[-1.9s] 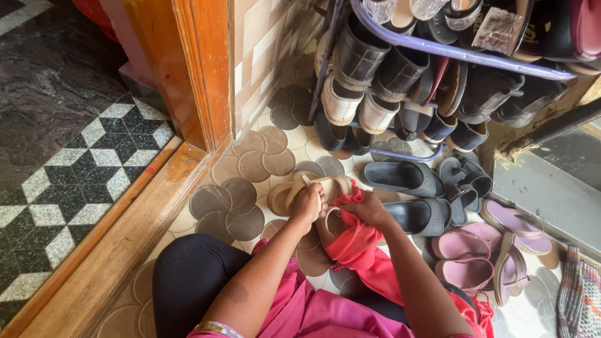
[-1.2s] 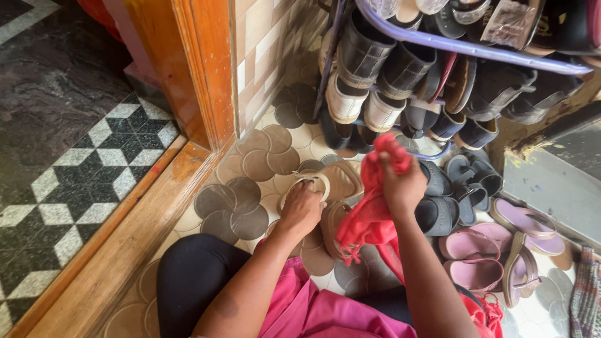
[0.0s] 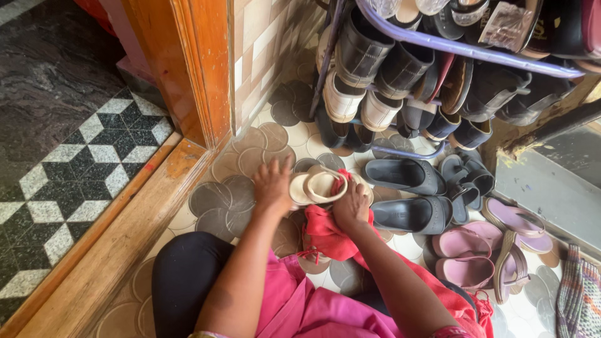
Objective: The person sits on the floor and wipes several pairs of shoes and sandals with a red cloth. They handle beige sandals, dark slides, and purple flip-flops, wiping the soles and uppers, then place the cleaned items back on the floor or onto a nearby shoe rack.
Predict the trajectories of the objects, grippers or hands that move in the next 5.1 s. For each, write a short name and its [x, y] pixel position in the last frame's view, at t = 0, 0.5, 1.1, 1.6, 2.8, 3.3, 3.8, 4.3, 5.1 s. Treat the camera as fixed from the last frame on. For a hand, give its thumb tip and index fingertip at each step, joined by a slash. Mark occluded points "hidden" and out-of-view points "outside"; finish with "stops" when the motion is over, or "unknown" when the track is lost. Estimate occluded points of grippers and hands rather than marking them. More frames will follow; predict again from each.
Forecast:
red cloth: [338, 237] [337, 234] [348, 238] [380, 263] [351, 258] [372, 254] [370, 245] [374, 250] [363, 262]
beige strappy sandal: [324, 188] [334, 188] [345, 191] [352, 199] [335, 178] [352, 171] [357, 188] [326, 189] [337, 185]
left hand: [296, 205]/[291, 154] [297, 198]/[301, 166] [311, 216]/[315, 168] [333, 192]/[333, 190] [335, 188]/[334, 180] [347, 200]/[361, 185] [354, 220]/[366, 201] [340, 221]/[337, 222] [308, 174]/[308, 175]
right hand: [337, 194]/[343, 186] [333, 201]/[324, 192] [362, 202]/[360, 199] [419, 242]/[408, 234] [339, 224]/[327, 217] [368, 197]/[369, 181] [360, 193]/[365, 183] [373, 196]/[379, 192] [346, 224]/[350, 211]

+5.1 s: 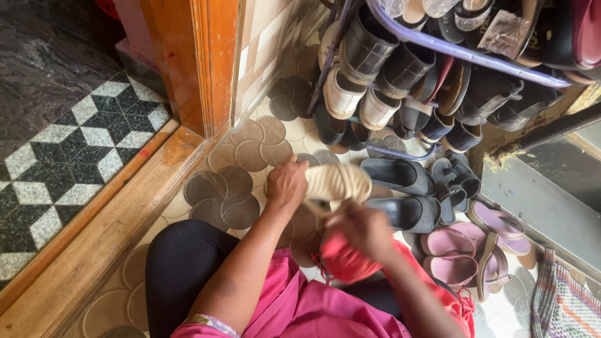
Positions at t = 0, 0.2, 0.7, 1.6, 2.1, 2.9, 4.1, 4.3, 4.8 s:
red cloth: [352, 258] [380, 262] [348, 246] [340, 236] [350, 251] [357, 271] [376, 259] [349, 256] [363, 252]
beige strappy sandal: [329, 182] [317, 194] [311, 184] [300, 171] [318, 188] [310, 188] [343, 165] [354, 176] [302, 176]
left hand: [300, 169]/[300, 170] [305, 177]/[305, 171] [308, 181]/[303, 161] [310, 182]/[309, 153] [309, 168]/[308, 159] [303, 172]/[299, 174] [316, 163]/[319, 170] [327, 172]/[324, 171] [291, 171]/[288, 176]
right hand: [337, 220]/[342, 208] [307, 234]/[319, 227] [331, 185]/[330, 177] [314, 171]/[316, 162] [354, 198]/[359, 194] [365, 225]/[375, 220] [323, 241]/[323, 229] [358, 236]/[365, 232] [393, 217]/[401, 217]

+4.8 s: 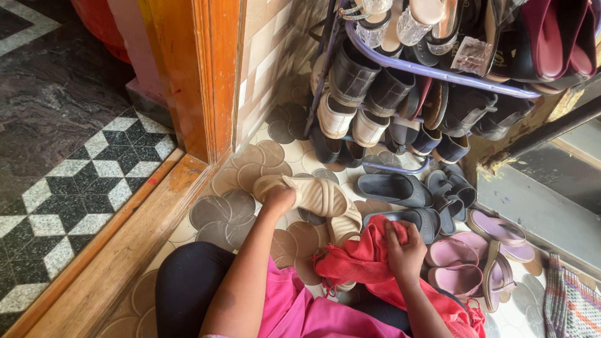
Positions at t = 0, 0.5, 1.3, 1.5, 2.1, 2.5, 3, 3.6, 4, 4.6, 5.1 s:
red cloth: [364, 260] [367, 257] [346, 235] [340, 252] [334, 246] [351, 229] [336, 261] [420, 248] [420, 250] [426, 265] [413, 276]
beige strappy sandal: [302, 193] [309, 194] [329, 194] [317, 173] [311, 169] [318, 179] [318, 178] [289, 186] [292, 197] stops
beige strappy sandal: [346, 230] [346, 230] [346, 230] [346, 230] [346, 230] [346, 230] [346, 230] [346, 230] [362, 235] [366, 226] [431, 275]
left hand: [292, 188]/[289, 194] [290, 178]/[292, 183] [332, 189]/[329, 169] [308, 170]/[301, 151] [299, 169]/[301, 170] [307, 172]/[303, 159] [316, 186]/[308, 164] [318, 208]/[310, 182] [362, 274]/[344, 270] [350, 221]/[343, 216] [397, 268]/[399, 265]
right hand: [390, 225]/[397, 224] [390, 222]/[397, 220] [345, 198]/[357, 171] [334, 230]/[330, 208] [341, 227]/[341, 203] [369, 197]/[372, 174] [340, 242]/[330, 231] [476, 235]/[487, 220] [433, 233]/[444, 223] [403, 241]/[405, 231] [410, 230]/[411, 215]

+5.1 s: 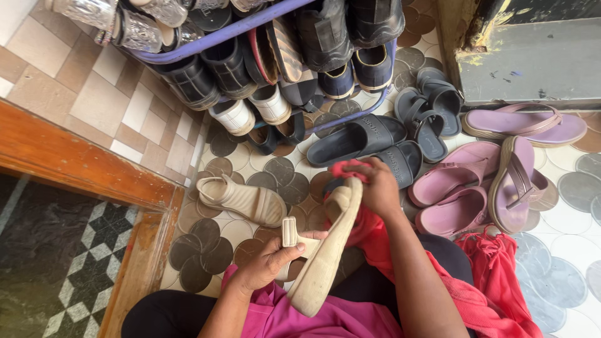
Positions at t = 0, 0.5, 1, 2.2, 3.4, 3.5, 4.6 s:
red cloth: [371, 230] [360, 232] [337, 229] [400, 198] [399, 212] [420, 201] [408, 197]
beige strappy sandal: [242, 200] [242, 200] [242, 200] [240, 201] [215, 221] stops
beige strappy sandal: [324, 246] [305, 240] [297, 176] [300, 216] [258, 246] stops
dark slide: [356, 140] [356, 140] [356, 140] [356, 140] [356, 140] [355, 140] [289, 191]
dark slide: [394, 167] [394, 167] [394, 167] [394, 167] [394, 167] [394, 167] [342, 179]
left hand: [302, 246]/[321, 235] [271, 225]/[297, 211] [276, 176]/[281, 159] [220, 199]/[227, 182] [325, 178]/[316, 170] [336, 173]/[331, 163] [325, 215]/[310, 188]
right hand: [354, 178]/[346, 163] [358, 192]/[343, 177] [326, 192]/[314, 187] [307, 222]/[316, 195] [392, 168]/[425, 161] [379, 169]/[398, 170] [327, 225]/[325, 192]

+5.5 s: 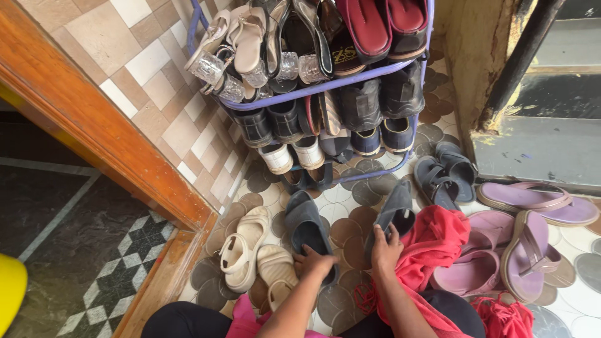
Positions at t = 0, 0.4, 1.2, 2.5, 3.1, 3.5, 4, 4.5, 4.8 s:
dark slide: [308, 233] [324, 226] [357, 193] [349, 188] [379, 225] [424, 193] [441, 185] [415, 169] [412, 170]
dark slide: [391, 220] [363, 221] [389, 195] [384, 162] [396, 158] [396, 158] hidden hidden hidden
left hand: [337, 256]/[301, 243] [327, 240]/[335, 243] [365, 217]/[353, 204] [363, 219]/[347, 200] [342, 252]/[352, 216] [386, 165]/[389, 123] [385, 94]/[395, 55] [381, 95]/[390, 57] [380, 95]/[387, 57]
right hand: [378, 227]/[391, 224] [360, 226]/[359, 222] [373, 219]/[386, 207] [374, 164]/[379, 151] [420, 215]/[423, 212] [468, 215]/[467, 220] [471, 213]/[473, 220] [422, 188]/[432, 188] [419, 193]/[422, 191]

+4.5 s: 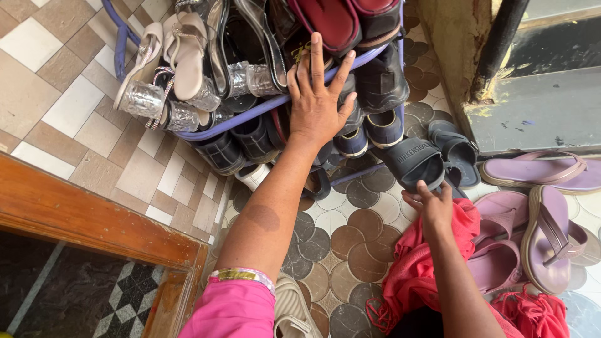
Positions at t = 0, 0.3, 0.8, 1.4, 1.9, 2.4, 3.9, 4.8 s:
dark slide: [409, 161] [406, 162] [401, 164] [404, 163] [396, 160] [399, 165] [407, 177] [388, 165]
dark slide: hidden hidden hidden hidden hidden hidden [377, 185] [366, 171]
left hand: [353, 93]/[352, 50] [351, 93]/[348, 51] [350, 93]/[345, 54] [351, 94]/[344, 54] [350, 95]/[344, 57] [351, 105]/[340, 64] [394, 206]/[391, 205] [376, 186]/[365, 185]
right hand: [421, 183]/[432, 177] [419, 186]/[422, 181] [402, 187]/[409, 179] [402, 188]/[411, 181] [394, 175]/[402, 172] [401, 176]/[404, 179] [439, 201]/[468, 184] [413, 176]/[424, 176]

